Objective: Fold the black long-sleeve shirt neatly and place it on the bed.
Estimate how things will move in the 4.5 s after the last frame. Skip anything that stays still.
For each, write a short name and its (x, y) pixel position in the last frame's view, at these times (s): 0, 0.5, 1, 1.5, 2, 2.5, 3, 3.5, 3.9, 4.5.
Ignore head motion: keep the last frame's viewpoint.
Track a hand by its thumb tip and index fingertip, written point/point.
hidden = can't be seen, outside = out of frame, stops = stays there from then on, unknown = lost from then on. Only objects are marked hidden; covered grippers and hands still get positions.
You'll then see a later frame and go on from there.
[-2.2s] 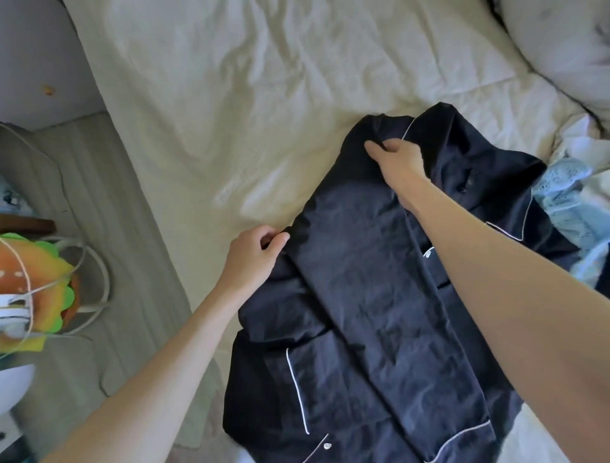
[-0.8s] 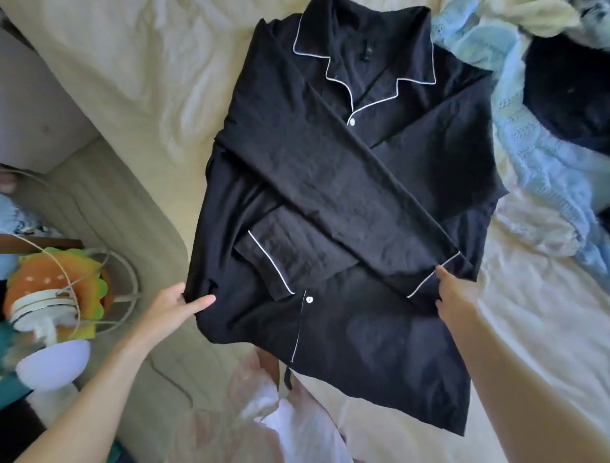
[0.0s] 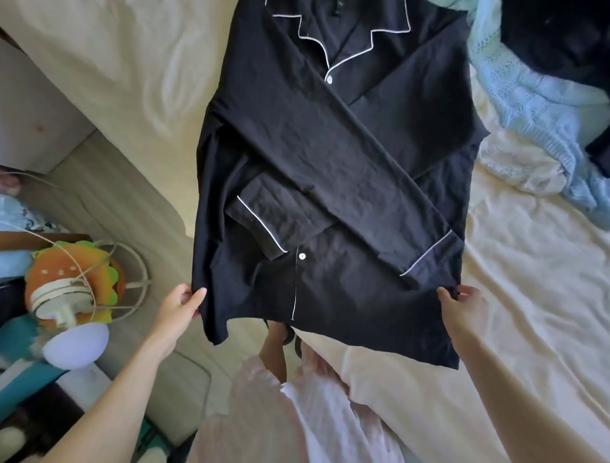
black long-sleeve shirt with white piping: (334, 177) (331, 172) (336, 183) (332, 198) (333, 212) (330, 234) (335, 245) (351, 141) (349, 98) (352, 86)
left hand: (204, 287)/(206, 293) (201, 317)/(198, 312) (157, 317)/(167, 313) (179, 346)/(183, 343) (156, 348)/(159, 340) (147, 366)/(149, 356) (123, 331)/(126, 318) (156, 63)/(156, 66) outside (290, 80)/(290, 59)
right hand: (442, 289)/(455, 291) (440, 335)/(445, 341) (470, 347)/(475, 347) (470, 353)/(477, 374) (479, 364)/(477, 373) (486, 391)/(484, 401) (530, 384)/(528, 387) (561, 148)/(557, 143) (540, 38)/(539, 36) (409, 104)/(410, 89)

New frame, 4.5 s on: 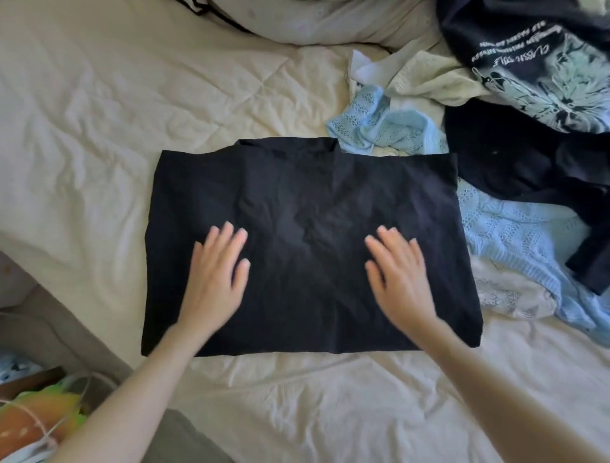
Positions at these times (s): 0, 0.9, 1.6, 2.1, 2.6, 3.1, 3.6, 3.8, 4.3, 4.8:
black long-sleeve shirt with white piping: (310, 250) (306, 258) (310, 262) (373, 264) (387, 256) (388, 252) (390, 269) (384, 319) (376, 394) (373, 375)
left hand: (243, 259)/(242, 231) (169, 330)/(156, 336) (153, 345)/(147, 346) (424, 305)/(419, 288) (337, 355)/(361, 320) (328, 373)/(355, 331) (302, 357)/(347, 325) (284, 412)/(334, 380) outside outside/(304, 446)
right hand: (372, 261)/(371, 241) (341, 327)/(351, 294) (291, 347)/(290, 312) (478, 297)/(443, 292) (454, 309)/(458, 320) (451, 332)/(457, 326) (447, 360)/(442, 352) (438, 430)/(434, 416) outside outside

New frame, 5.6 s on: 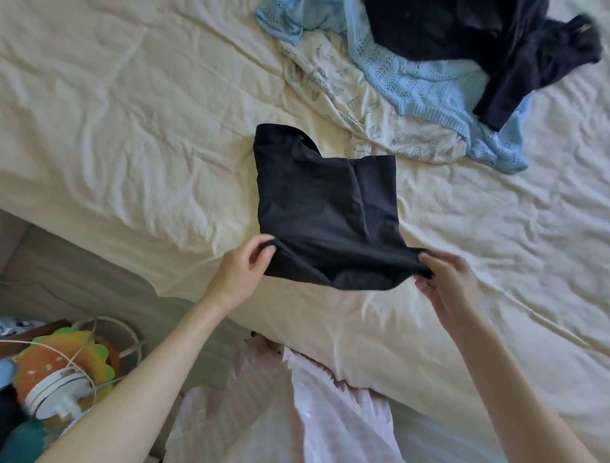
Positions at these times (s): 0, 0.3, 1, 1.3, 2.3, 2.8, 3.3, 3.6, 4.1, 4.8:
black long-sleeve shirt with white piping: (331, 215) (327, 195) (321, 200) (317, 198) (323, 203) (365, 297) (552, 421) outside outside outside
left hand: (270, 246)/(276, 237) (263, 154)/(266, 159) (296, 194)/(291, 169) (278, 183)/(279, 161) (269, 172)/(257, 164) (332, 269)/(326, 254) outside outside outside outside
right hand: (419, 255)/(422, 255) (397, 171)/(394, 171) (332, 186)/(339, 162) (343, 173)/(345, 161) (399, 196)/(397, 194) (480, 363)/(473, 354) outside outside outside outside

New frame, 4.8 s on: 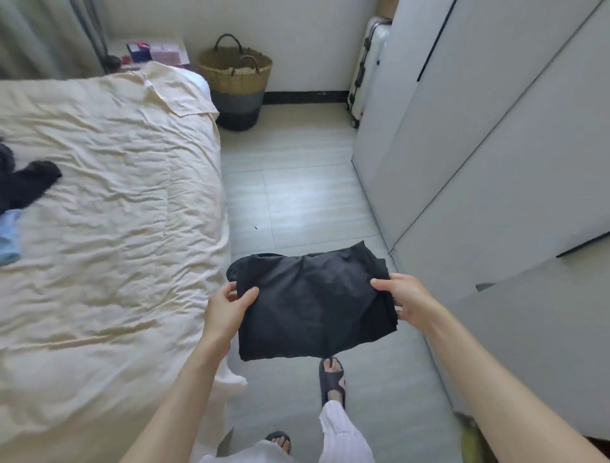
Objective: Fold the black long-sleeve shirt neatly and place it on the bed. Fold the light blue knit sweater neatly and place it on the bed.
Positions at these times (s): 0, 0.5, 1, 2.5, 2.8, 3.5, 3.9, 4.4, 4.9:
black long-sleeve shirt with white piping: (315, 304) (248, 232) (125, 227) (155, 261) stops
left hand: (257, 286)/(254, 284) (196, 254)/(188, 257) (89, 257)/(86, 265) outside outside outside outside outside outside
right hand: (371, 284)/(369, 279) (272, 188)/(270, 189) (130, 177)/(134, 180) outside outside outside outside outside outside

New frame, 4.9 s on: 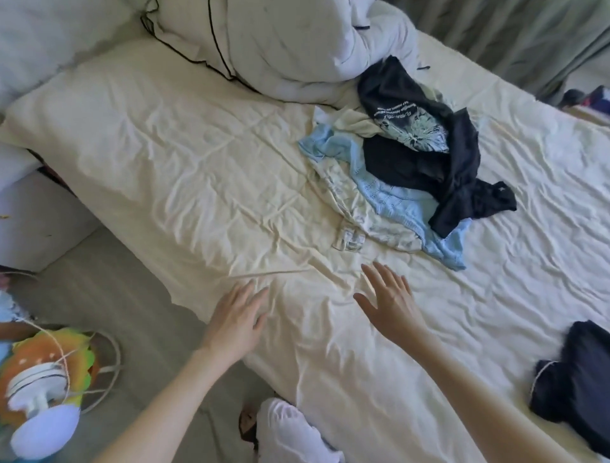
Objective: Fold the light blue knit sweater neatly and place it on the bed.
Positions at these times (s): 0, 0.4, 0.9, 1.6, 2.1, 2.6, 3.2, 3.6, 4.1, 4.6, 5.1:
light blue knit sweater: (391, 199) (391, 199) (385, 198) (400, 156) (381, 82) outside outside (161, 29) (198, 200) (188, 388) outside
left hand: (266, 309)/(268, 280) (299, 267)/(303, 248) (292, 271)/(297, 255) (407, 154)/(414, 140) unknown
right hand: (355, 293)/(364, 262) (361, 224)/(367, 214) (382, 202)/(381, 211) (421, 141)/(411, 151) outside/(517, 2) outside outside outside outside outside unknown

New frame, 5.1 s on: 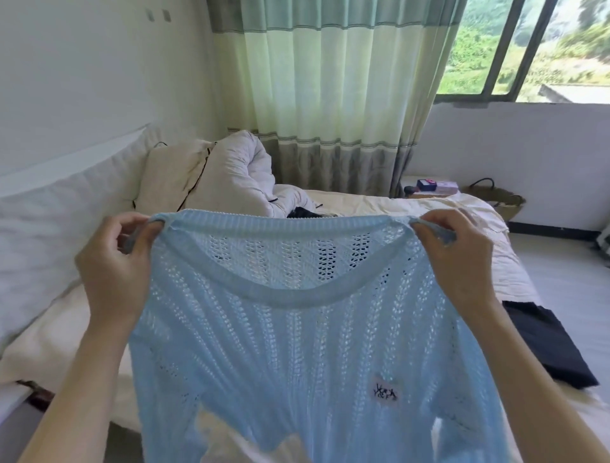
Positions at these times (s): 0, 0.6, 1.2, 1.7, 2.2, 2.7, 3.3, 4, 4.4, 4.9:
light blue knit sweater: (305, 358) (282, 309) (281, 325) (283, 342) (282, 334) (266, 323) (269, 332) (268, 333) (264, 331) (269, 335)
left hand: (157, 218)/(155, 221) (234, 237)/(230, 238) (244, 279)/(241, 271) (245, 324)/(245, 312) (213, 358)/(209, 362) (141, 311)/(141, 315) (214, 376)/(219, 379) (215, 373)/(214, 371) (201, 372)/(198, 370) (205, 397)/(203, 398)
right hand: (411, 223)/(418, 220) (326, 244)/(327, 245) (310, 270)/(311, 266) (288, 319)/(291, 311) (235, 359)/(240, 345) (233, 353)/(239, 345) (240, 368)/(247, 357) (255, 387)/(261, 372) stops

